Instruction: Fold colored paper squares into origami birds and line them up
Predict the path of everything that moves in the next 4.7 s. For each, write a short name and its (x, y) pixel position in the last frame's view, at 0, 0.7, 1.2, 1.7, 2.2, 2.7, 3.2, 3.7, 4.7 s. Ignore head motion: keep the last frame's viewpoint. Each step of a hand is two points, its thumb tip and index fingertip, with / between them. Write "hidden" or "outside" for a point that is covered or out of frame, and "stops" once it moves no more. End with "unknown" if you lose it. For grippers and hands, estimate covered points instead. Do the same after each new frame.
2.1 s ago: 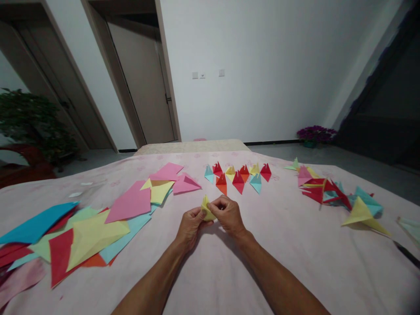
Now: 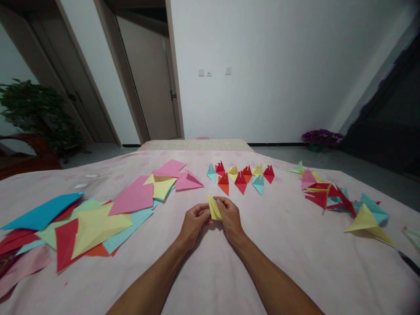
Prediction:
yellow origami paper: (215, 209) (205, 205) (204, 203) (209, 205) (212, 203) (209, 206) (203, 204) (205, 208) (201, 223)
left hand: (213, 210)/(214, 205) (202, 206)/(198, 202) (200, 206)/(199, 202) (207, 207)/(208, 203) (210, 210)/(209, 203) (207, 208)/(203, 202) (202, 207)/(198, 207) (204, 209)/(200, 209) (200, 202)/(202, 207)
right hand: (217, 200)/(214, 200) (213, 205)/(212, 195) (212, 209)/(211, 197) (212, 205)/(210, 202) (214, 202)/(212, 200) (212, 204)/(211, 200) (203, 215)/(207, 201) (211, 210)/(210, 204) (203, 217)/(203, 224)

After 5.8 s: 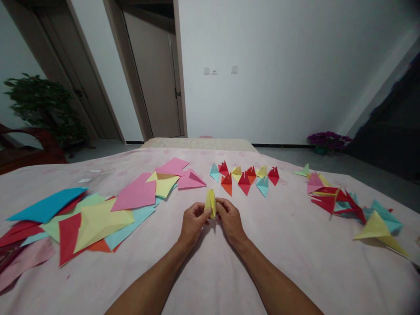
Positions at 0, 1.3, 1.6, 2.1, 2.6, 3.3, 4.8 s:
yellow origami paper: (211, 204) (211, 203) (210, 205) (212, 205) (210, 207) (209, 210) (212, 212)
left hand: (212, 209)/(210, 211) (210, 209)/(206, 209) (207, 206)/(203, 198) (208, 212)/(208, 208) (209, 211)/(207, 207) (209, 207)/(206, 209) (211, 204)/(213, 199)
right hand: (216, 203)/(213, 201) (213, 208)/(212, 210) (211, 210)/(211, 211) (212, 208)/(212, 208) (213, 211)/(208, 210) (210, 212)/(208, 213) (224, 203)/(219, 200)

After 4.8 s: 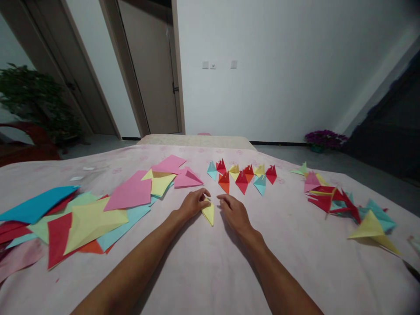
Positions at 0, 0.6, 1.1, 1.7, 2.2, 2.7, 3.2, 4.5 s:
yellow origami paper: (209, 212) (209, 214) (208, 212) (208, 212) (207, 208) (208, 211) (208, 210) (212, 194)
left hand: (208, 203)/(209, 198) (203, 213)/(208, 205) (203, 211)/(206, 206) (203, 206)/(205, 206) (200, 204)/(198, 204) (203, 207)/(210, 201) (207, 213)/(210, 198) (206, 195)/(203, 193)
right hand: (221, 202)/(216, 199) (215, 209)/(209, 208) (213, 205)/(209, 206) (213, 205)/(211, 205) (212, 202)/(214, 202) (211, 202)/(213, 203) (211, 205)/(212, 208) (225, 197)/(222, 190)

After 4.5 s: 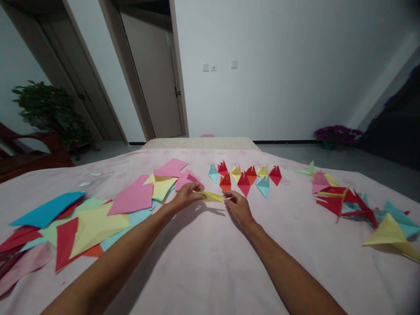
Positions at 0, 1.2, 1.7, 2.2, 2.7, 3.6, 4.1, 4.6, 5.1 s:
yellow origami paper: (212, 197) (208, 215) (208, 215) (207, 215) (210, 218) (208, 217) (208, 215) (197, 214) (194, 210)
left hand: (205, 199)/(202, 196) (204, 220)/(204, 213) (203, 211)/(200, 215) (199, 210)/(199, 208) (207, 215)/(211, 204) (207, 213)/(204, 199) (203, 212)/(200, 212) (193, 211)/(193, 217) (192, 212)/(193, 213)
right hand: (225, 200)/(222, 193) (219, 213)/(208, 210) (213, 208)/(211, 210) (213, 207)/(214, 206) (212, 206)/(213, 207) (211, 209)/(213, 207) (211, 211)/(213, 207) (200, 206)/(200, 208) (201, 209)/(204, 210)

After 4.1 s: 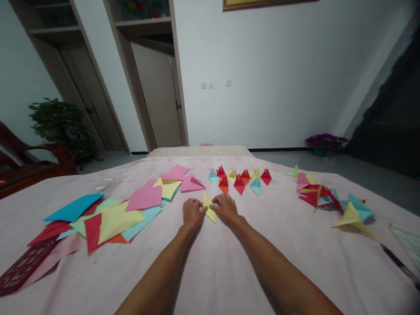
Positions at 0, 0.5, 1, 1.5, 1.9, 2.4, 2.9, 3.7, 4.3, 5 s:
yellow origami paper: (209, 209) (201, 207) (198, 204) (199, 205) (199, 206) (200, 207) (203, 204) (201, 207) (198, 205) (199, 209)
left hand: (206, 207)/(203, 207) (198, 203)/(198, 209) (197, 204)/(197, 206) (198, 205)/(198, 207) (199, 206)/(197, 211) (198, 204)/(197, 211) (198, 203)/(201, 207) (200, 207)/(200, 208) (198, 205)/(196, 207) (197, 203)/(198, 204)
right hand: (212, 206)/(213, 203) (203, 200)/(203, 202) (204, 203)/(207, 203) (205, 204)/(208, 205) (204, 204)/(208, 206) (204, 203)/(206, 207) (205, 200)/(207, 204) (205, 203)/(206, 205) (203, 205)/(200, 204) (200, 205)/(200, 206)

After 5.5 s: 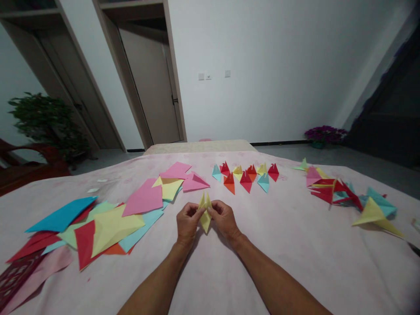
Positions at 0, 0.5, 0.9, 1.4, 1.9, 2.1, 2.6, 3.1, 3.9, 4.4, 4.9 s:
yellow origami paper: (205, 214) (205, 216) (207, 218) (211, 221) (213, 222) (208, 217) (207, 217) (206, 218) (205, 216) (205, 216) (207, 221)
left hand: (204, 207)/(200, 210) (203, 207)/(198, 202) (207, 208)/(206, 211) (211, 211)/(209, 216) (213, 211)/(212, 215) (208, 208)/(208, 210) (207, 206)/(206, 212) (206, 205)/(206, 211) (205, 206)/(204, 208) (206, 207)/(203, 211) (210, 211)/(205, 214)
right hand: (207, 208)/(208, 209) (206, 209)/(207, 211) (208, 207)/(210, 207) (210, 203)/(211, 204) stops

